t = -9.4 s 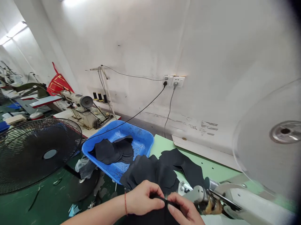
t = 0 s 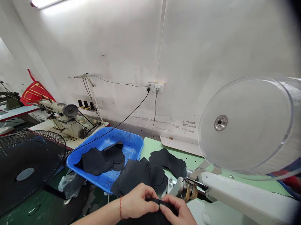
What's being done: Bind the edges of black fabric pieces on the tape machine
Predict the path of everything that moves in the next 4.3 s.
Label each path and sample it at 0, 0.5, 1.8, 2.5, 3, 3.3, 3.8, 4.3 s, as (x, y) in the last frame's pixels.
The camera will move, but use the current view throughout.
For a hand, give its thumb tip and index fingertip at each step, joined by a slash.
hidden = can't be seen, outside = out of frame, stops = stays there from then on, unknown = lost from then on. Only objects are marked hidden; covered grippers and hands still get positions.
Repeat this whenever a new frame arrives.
black fabric piece: (153, 216) (158, 219) (169, 220) (172, 224) (173, 223) (171, 218) (177, 220) (189, 210)
left hand: (157, 208)/(157, 206) (160, 213)/(160, 210) (171, 217)/(168, 211) (173, 218)/(170, 213) (177, 219)/(172, 214) (176, 208)/(172, 214) (188, 212)/(180, 217) (187, 184)/(175, 188)
right hand: (161, 204)/(161, 210) (164, 207)/(164, 212) (175, 213)/(176, 217) (173, 208)/(177, 214) (175, 209)/(178, 213) (175, 207)/(181, 212) (189, 218)/(190, 221) (221, 206)/(214, 200)

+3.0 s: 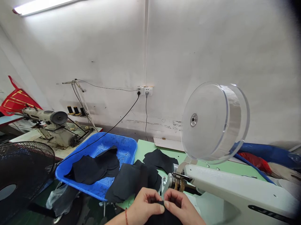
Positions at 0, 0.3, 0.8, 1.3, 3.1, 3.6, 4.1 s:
black fabric piece: (162, 216) (161, 212) (166, 213) (177, 202) (180, 199) (179, 194) (179, 188)
left hand: (165, 212)/(161, 208) (164, 201)/(161, 208) (174, 204)/(168, 210) (174, 178)/(164, 183) (168, 187)/(172, 195) (160, 194)/(158, 190) (159, 180)/(158, 176)
right hand: (163, 202)/(167, 206) (163, 201)/(169, 205) (176, 210)/(178, 213) (203, 194)/(198, 190) unknown

